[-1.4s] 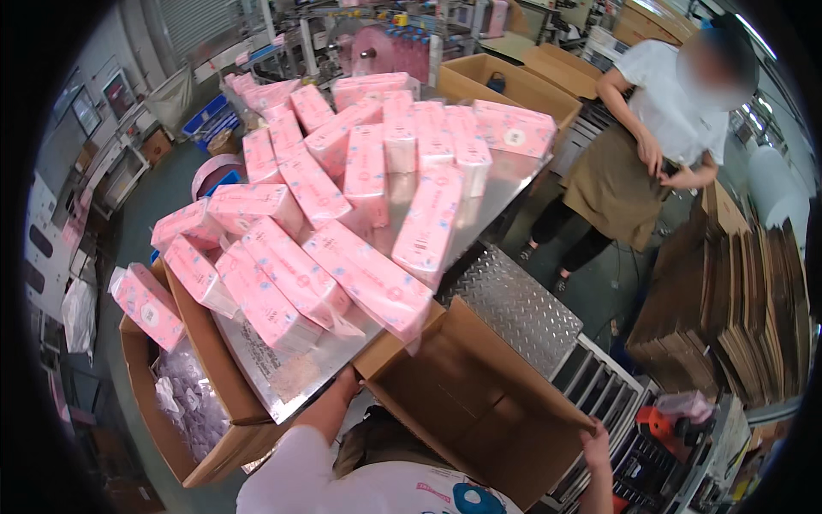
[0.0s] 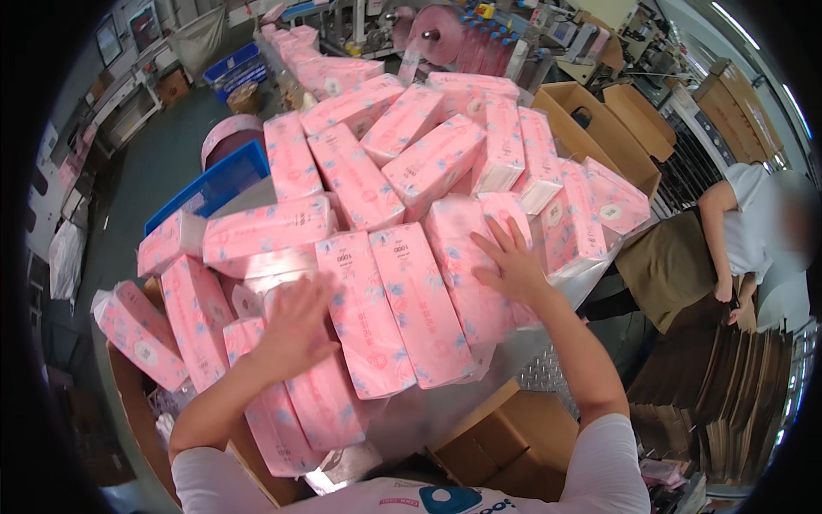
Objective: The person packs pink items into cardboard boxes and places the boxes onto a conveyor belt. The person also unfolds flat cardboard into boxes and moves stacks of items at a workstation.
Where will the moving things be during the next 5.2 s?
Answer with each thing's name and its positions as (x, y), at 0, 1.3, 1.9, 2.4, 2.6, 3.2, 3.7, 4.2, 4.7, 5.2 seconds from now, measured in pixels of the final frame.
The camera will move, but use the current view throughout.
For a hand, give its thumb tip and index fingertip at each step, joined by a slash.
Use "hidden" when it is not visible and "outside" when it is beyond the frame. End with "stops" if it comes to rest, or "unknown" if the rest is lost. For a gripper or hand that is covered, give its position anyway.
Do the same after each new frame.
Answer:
row of pink tissue packs: (405, 315) (578, 449) (517, 467) (511, 474) stops
row of pink tissue packs: hidden hidden hidden hidden hidden hidden (472, 359) (412, 361) (391, 394) (401, 398)
left hand: (325, 346)/(324, 290) (493, 442)/(506, 414) (485, 460)/(508, 434) (501, 449)/(507, 423) (348, 314)/(338, 252) (308, 336)/(331, 290) (340, 299)/(340, 231) (347, 360)/(297, 320) (217, 447)/(215, 450) (271, 440)/(272, 441)
right hand: (476, 278)/(476, 236) outside/(614, 501) (520, 479)/(546, 473) (505, 463)/(507, 444) (500, 308)/(508, 264) (501, 324)/(514, 268) (417, 428)/(430, 373) (499, 367)/(510, 328) (482, 292)/(481, 240) (511, 392)/(548, 360)

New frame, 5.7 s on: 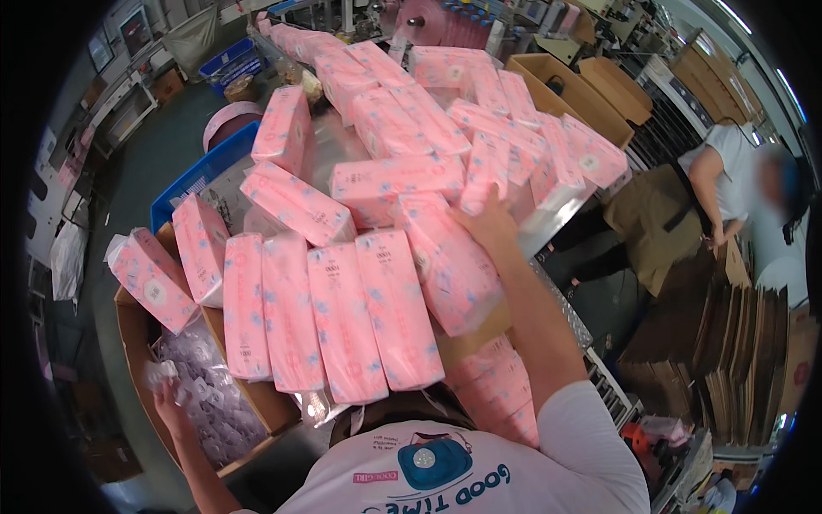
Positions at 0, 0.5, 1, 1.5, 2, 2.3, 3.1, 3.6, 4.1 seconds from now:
row of pink tissue packs: (385, 308) (371, 301) (369, 284) (367, 285) (380, 294) (395, 295) (410, 302) (550, 422) (512, 418)
small clear plastic packet: (162, 378) (512, 362) (486, 336) (478, 352) hidden hidden hidden hidden hidden
left hand: (166, 380)/(169, 377) (505, 376)/(506, 371) (480, 347)/(477, 351) (490, 353)/(474, 362) (211, 411)/(175, 382) (345, 391)/(329, 330) (313, 258)/(327, 275) (476, 386)/(486, 370) (520, 392)/(535, 367)
right hand: (456, 219)/(501, 189) (488, 271)/(514, 232) (479, 278)/(505, 240) (470, 273)/(503, 227) (480, 321)/(503, 268) (479, 282)/(509, 237) (522, 281)/(507, 290) (578, 492)/(581, 472) (544, 423)/(573, 417)

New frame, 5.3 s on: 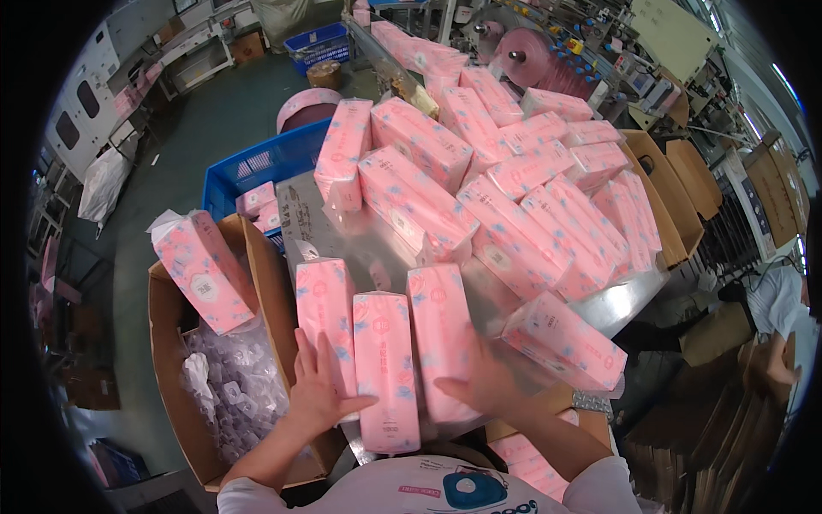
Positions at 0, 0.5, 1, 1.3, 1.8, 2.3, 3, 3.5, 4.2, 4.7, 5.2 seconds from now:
brown cardboard box: (546, 456) (546, 456) (546, 456) (546, 456) (533, 469) (551, 497) (556, 500) outside outside stops
row of pink tissue packs: (539, 463) (539, 463) (539, 463) (539, 463) (539, 463) (553, 499) hidden hidden hidden hidden hidden
row of pink tissue packs: (388, 353) (409, 327) (375, 306) (318, 276) (336, 294) stops
left hand: (364, 396)/(314, 331) (349, 211)/(322, 168) (279, 212)/(278, 186) (267, 219)/(280, 173) (463, 403)/(494, 379) (527, 422)/(526, 402) (538, 461)/(542, 433) (602, 490)/(611, 465) (479, 460)/(476, 446) (485, 444)/(481, 431) (570, 502)/(606, 477)
right hand: (447, 382)/(470, 325) (485, 377)/(511, 346) (435, 382)/(426, 386) (334, 399)/(328, 394) outside outside outside outside outside unknown

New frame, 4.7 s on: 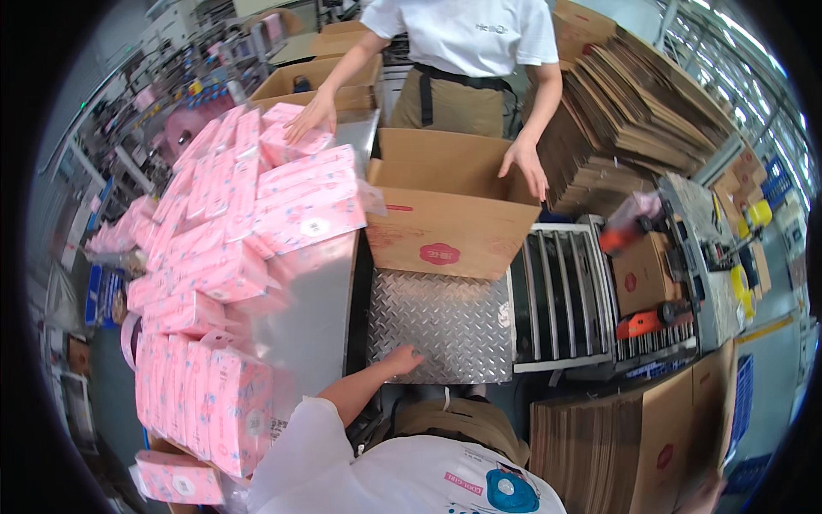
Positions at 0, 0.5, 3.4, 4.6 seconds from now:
brown cardboard box: (687, 437) (600, 302) (417, 321) (436, 327)
row of pink tissue packs: hidden hidden (229, 241) (263, 219)
left hand: (426, 355)/(416, 351) (466, 323)/(446, 273) (311, 391)/(326, 381) (218, 242)/(190, 229)
right hand: (718, 468)/(716, 480) (804, 305)/(793, 297) (492, 264)/(497, 231) (287, 195)/(303, 162)

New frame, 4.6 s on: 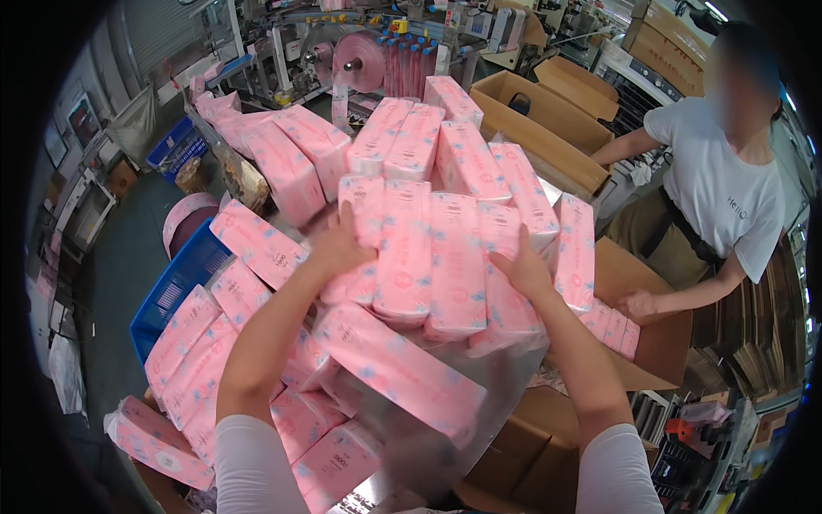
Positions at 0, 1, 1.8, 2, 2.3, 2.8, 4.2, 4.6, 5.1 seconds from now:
row of pink tissue packs: (443, 261) (441, 289) (564, 337) (640, 416) (565, 474) (555, 457) hidden (542, 464) (542, 464)
small clear plastic packet: hidden hidden hidden hidden hidden hidden hidden outside (569, 472)
left hand: (366, 249)/(329, 201) (360, 306)/(324, 235) (347, 201)/(377, 214) (535, 416)/(536, 384) (488, 473)/(489, 449) (511, 464)/(527, 431) (336, 502)/(332, 495) outside (571, 463)/(582, 445)
right hand: (493, 257)/(525, 227) (529, 274)/(530, 281) (694, 322)/(665, 319) (705, 461)/(705, 435) outside/(585, 511) (560, 460)/(582, 443) (447, 394)/(433, 345) (490, 465)/(477, 441) (589, 466)/(572, 454)

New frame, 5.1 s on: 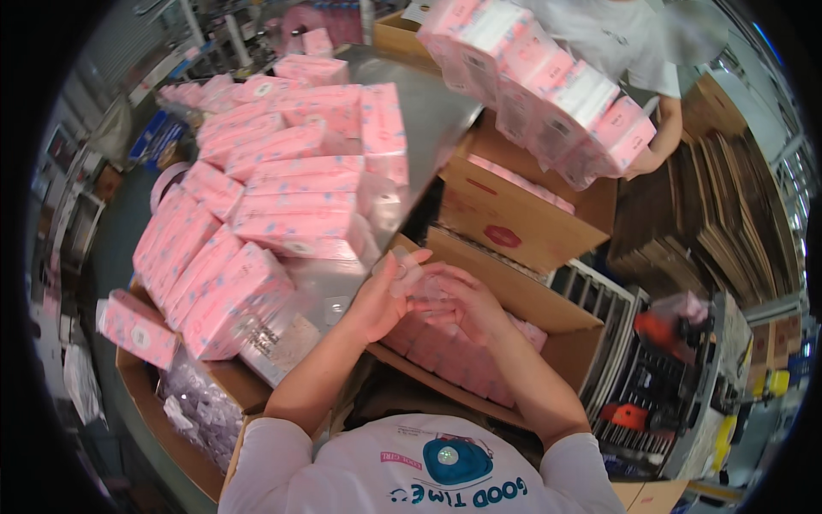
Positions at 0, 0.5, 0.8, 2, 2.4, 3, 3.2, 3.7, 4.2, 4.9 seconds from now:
row of pink tissue packs: (302, 199) (302, 199) (313, 194) (331, 148) (354, 136) (367, 141) (373, 160) (489, 344) (485, 340) (473, 342)
pink tissue pack: hidden hidden hidden (271, 58) (271, 58) (271, 58) (271, 58) (271, 58) (271, 58) (402, 181)
pink tissue pack: hidden hidden hidden (264, 107) (264, 107) (264, 107) (264, 107) (264, 107) (264, 107) (372, 140)
left hand: (397, 257)/(429, 257) (343, 233)/(348, 217) (239, 166)/(240, 147) (264, 140)/(248, 127) (318, 100)/(293, 95) (302, 106)/(309, 114) (301, 123)/(309, 127) (379, 324)/(391, 316) (444, 324)/(459, 283) (361, 144)/(349, 153)
right hand: (440, 281)/(427, 273) (377, 327)/(378, 309) (328, 237)/(333, 229) (362, 149)/(391, 118) (387, 138)/(415, 103) (445, 126)/(436, 140) (470, 148)/(457, 160) (543, 425)/(556, 405) (505, 362)/(550, 340) (415, 214)/(427, 216)

